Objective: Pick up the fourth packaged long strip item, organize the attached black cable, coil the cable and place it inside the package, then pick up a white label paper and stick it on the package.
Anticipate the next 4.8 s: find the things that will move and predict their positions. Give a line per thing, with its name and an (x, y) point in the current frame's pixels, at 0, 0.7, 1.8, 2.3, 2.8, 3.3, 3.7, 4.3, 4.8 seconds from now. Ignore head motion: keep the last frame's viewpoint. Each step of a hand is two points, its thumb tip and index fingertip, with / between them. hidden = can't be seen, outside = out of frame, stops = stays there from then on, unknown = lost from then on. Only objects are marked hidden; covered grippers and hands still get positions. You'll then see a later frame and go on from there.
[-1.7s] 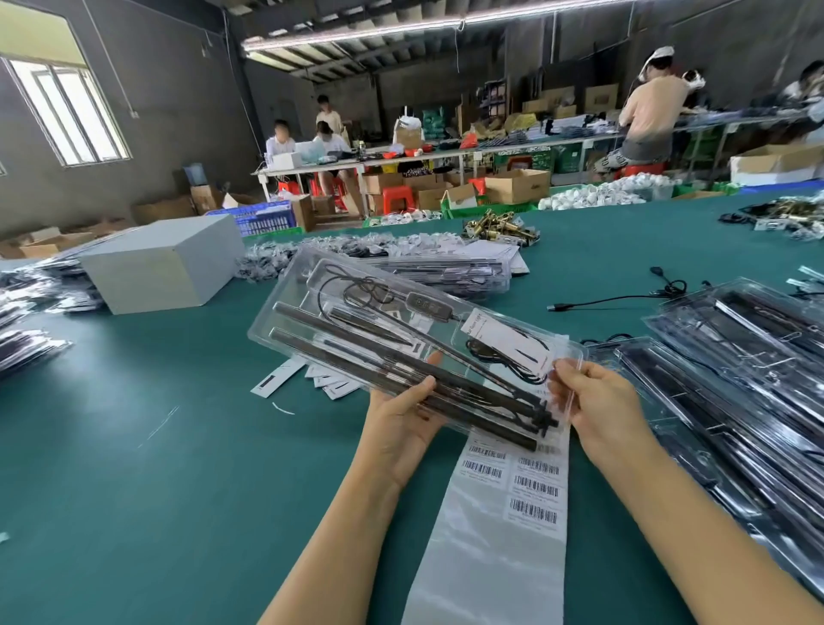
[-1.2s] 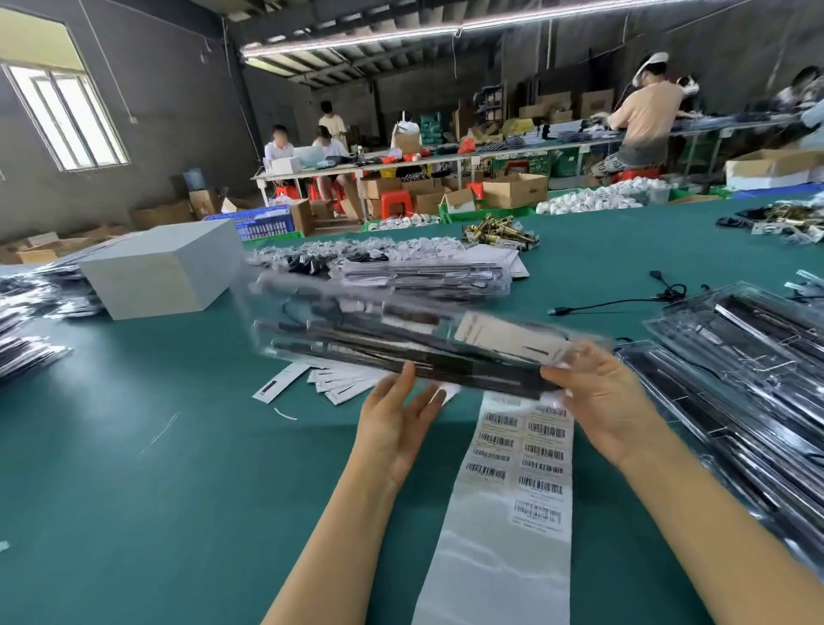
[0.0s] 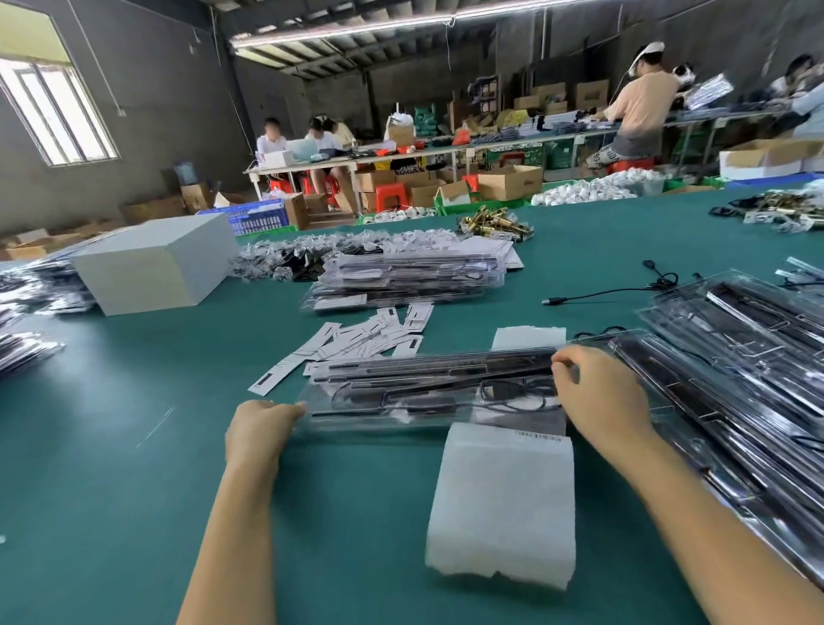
long white sheet of barcode labels: (509, 457) (509, 491) (463, 478) (463, 474) (460, 472) (461, 474) (460, 473) (483, 467) (483, 473)
small barcode sticker: (533, 492) (533, 492) (497, 471) (499, 465) (497, 460) (494, 462) (487, 475) (524, 385) (482, 423)
left hand: (304, 412)/(287, 423) (494, 449)/(457, 450) (450, 446)/(457, 412) (445, 457)/(459, 408) (451, 452)/(458, 399) (463, 459)/(470, 404) (461, 458)/(467, 403) (453, 431)/(456, 408) (491, 414)/(483, 383)
right hand: (562, 358)/(552, 360) (507, 385)/(515, 392) (471, 486)/(456, 456) (468, 471)/(469, 457) (469, 465)/(466, 443) (469, 461)/(480, 449) (479, 461)/(487, 462) (540, 362)/(542, 350) (491, 419)/(482, 383)

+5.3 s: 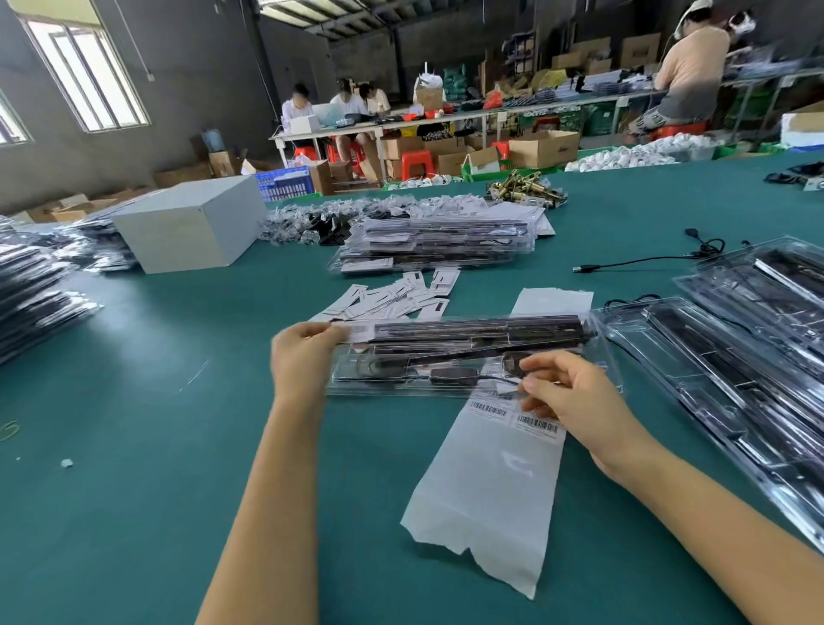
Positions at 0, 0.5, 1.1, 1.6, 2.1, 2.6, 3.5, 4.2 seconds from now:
clear blister package of black strips: (466, 354) (466, 354) (466, 354) (466, 354) (466, 354) (463, 354) (462, 340) (458, 165)
small barcode sticker: (358, 332) (378, 360) (382, 365) (379, 366) (378, 366) (380, 357) (385, 337) hidden
left hand: (351, 331)/(349, 331) (370, 355)/(353, 360) (374, 359)/(354, 361) (376, 358)/(337, 350) (356, 348)/(325, 355) (375, 340)/(341, 348) (331, 326)/(324, 303) (393, 308)/(412, 312)
right hand: (524, 381)/(518, 367) (524, 387)/(515, 375) (524, 389)/(513, 375) (519, 390)/(511, 377) (520, 390)/(509, 376) (555, 356)/(548, 350) (551, 392)/(569, 348) (521, 182)/(535, 184)

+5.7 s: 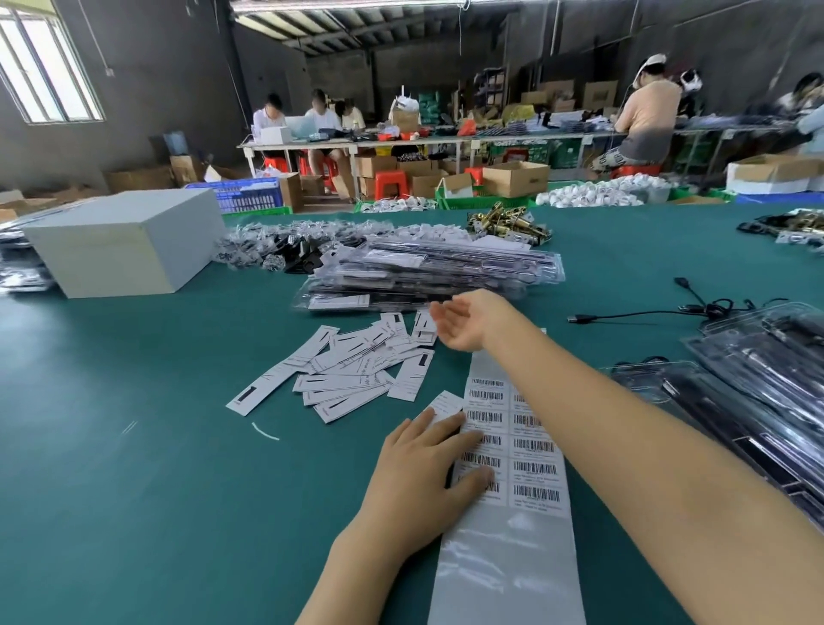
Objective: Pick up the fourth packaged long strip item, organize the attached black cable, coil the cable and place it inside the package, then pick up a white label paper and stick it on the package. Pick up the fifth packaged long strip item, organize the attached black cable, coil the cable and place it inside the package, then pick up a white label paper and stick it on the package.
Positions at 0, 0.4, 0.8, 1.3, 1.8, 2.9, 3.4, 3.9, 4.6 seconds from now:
long white sheet of barcode labels: (509, 470) (514, 480) (517, 490) stops
clear blister package of black strips: (740, 432) (740, 432) (774, 489) (815, 546) outside stops
clear blister package of black strips: (779, 376) (779, 376) (779, 376) (779, 376) (779, 376) outside (495, 374) (590, 402) (577, 396)
coiled black USB cable: hidden hidden hidden hidden hidden hidden (251, 340) (351, 399) (356, 377)
left hand: (488, 463)/(485, 420) (488, 464)/(482, 420) (498, 477)/(497, 437) (500, 479)/(497, 442) (502, 476)/(513, 442) (498, 477)/(508, 456) unknown
right hand: (451, 305)/(441, 304) (549, 353)/(557, 361) (657, 462)/(696, 417) (680, 457)/(660, 456) (697, 414)/(753, 445) (811, 301)/(785, 290) (458, 395)/(427, 360) (553, 433)/(520, 407) (561, 436)/(538, 390)

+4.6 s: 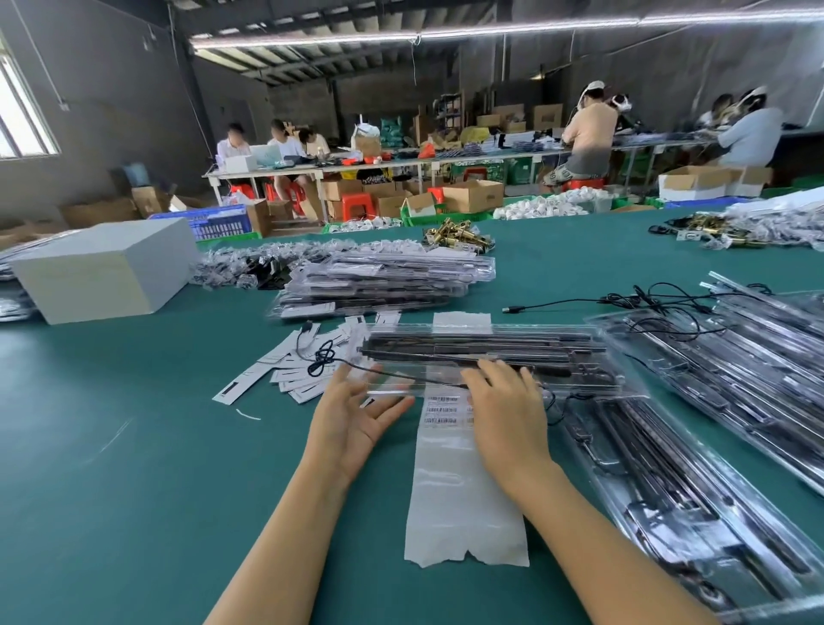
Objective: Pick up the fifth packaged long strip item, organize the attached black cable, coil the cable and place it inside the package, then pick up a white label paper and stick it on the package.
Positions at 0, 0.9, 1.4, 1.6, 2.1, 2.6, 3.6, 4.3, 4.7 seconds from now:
long white sheet of barcode labels: (453, 432) (469, 427) (486, 416) (481, 417) (498, 434) stops
clear blister package of black strips: (496, 361) (498, 347) (507, 347) (506, 353) (503, 351) (494, 374) stops
coiled black USB cable: (322, 358) (353, 377) (350, 368) (359, 369) (376, 365) (371, 425) (402, 451) (394, 453) (404, 458)
left hand: (375, 389)/(361, 355) (445, 411)/(366, 363) (395, 364)/(392, 356) (410, 378)/(389, 366) (430, 403)/(393, 342) (318, 371)/(331, 362) (413, 394)/(426, 392) (391, 366)/(403, 367) (415, 373)/(421, 370)
right hand: (482, 390)/(465, 358) (498, 372)/(494, 387) (520, 383)/(512, 383) (525, 381)/(519, 382) (529, 378)/(525, 376) (529, 368)/(542, 380) (506, 345)/(498, 357) (465, 388)/(453, 379) (437, 386)/(438, 383)

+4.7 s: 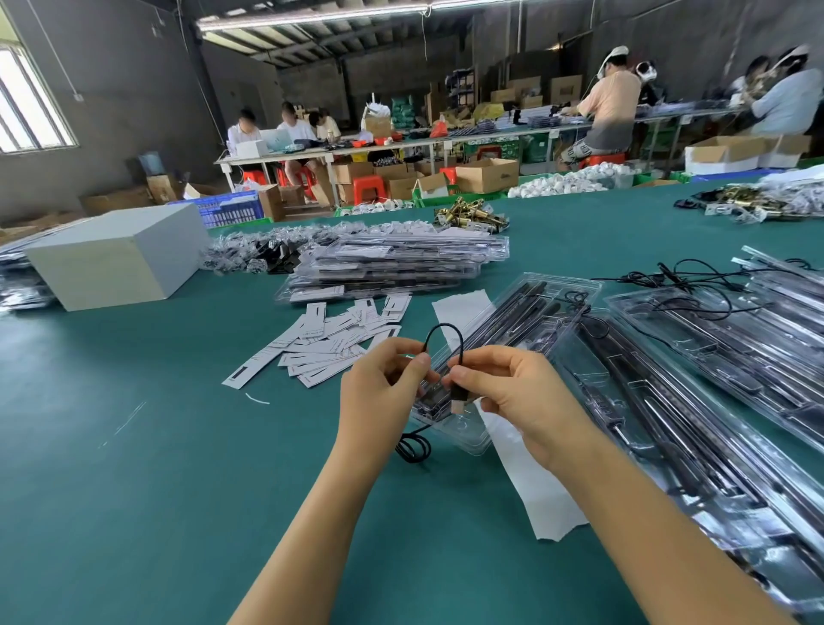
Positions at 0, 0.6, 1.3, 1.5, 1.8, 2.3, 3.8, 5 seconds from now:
coiled black USB cable: (412, 443) (417, 445) (419, 403) (412, 395) (410, 398) (419, 397) (404, 398) (441, 392)
left hand: (423, 357)/(430, 353) (430, 364)/(447, 341) (428, 392)/(423, 381) (411, 368)/(424, 374) (406, 364)/(431, 374) (417, 377)/(432, 374) (410, 377)/(419, 376) (439, 385)/(462, 380)
right hand: (446, 370)/(448, 366) (465, 352)/(457, 340) (520, 325)/(509, 320) (532, 344)/(514, 319) (472, 351)/(468, 350) (451, 360)/(447, 371) (439, 435)/(426, 436) (452, 381)/(467, 375)

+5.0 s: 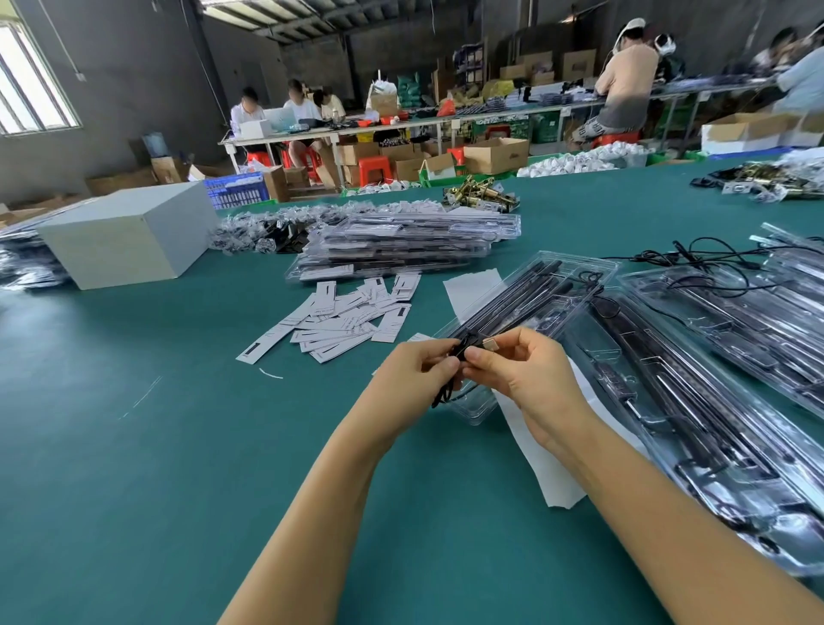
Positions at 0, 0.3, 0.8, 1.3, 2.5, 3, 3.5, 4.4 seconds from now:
clear blister package of black strips: (518, 323) (518, 323) (518, 323) (523, 326) (458, 312) (454, 320) stops
coiled black USB cable: (455, 366) (457, 372) (469, 389) (515, 386) (526, 324) (491, 343) (471, 354) (464, 395)
left hand: (452, 359)/(475, 354) (455, 367)/(476, 371) (477, 376)/(464, 380) (469, 353)/(474, 356) (450, 345)/(460, 331) (450, 349)/(461, 349) (452, 359)/(452, 335) (469, 380)/(481, 386)
right hand: (466, 355)/(480, 349) (466, 351)/(485, 345) (474, 364)/(475, 348) (517, 366)/(512, 365) (543, 300)/(550, 301) (501, 333)/(507, 342) (482, 345)/(487, 353) (458, 369)/(471, 367)

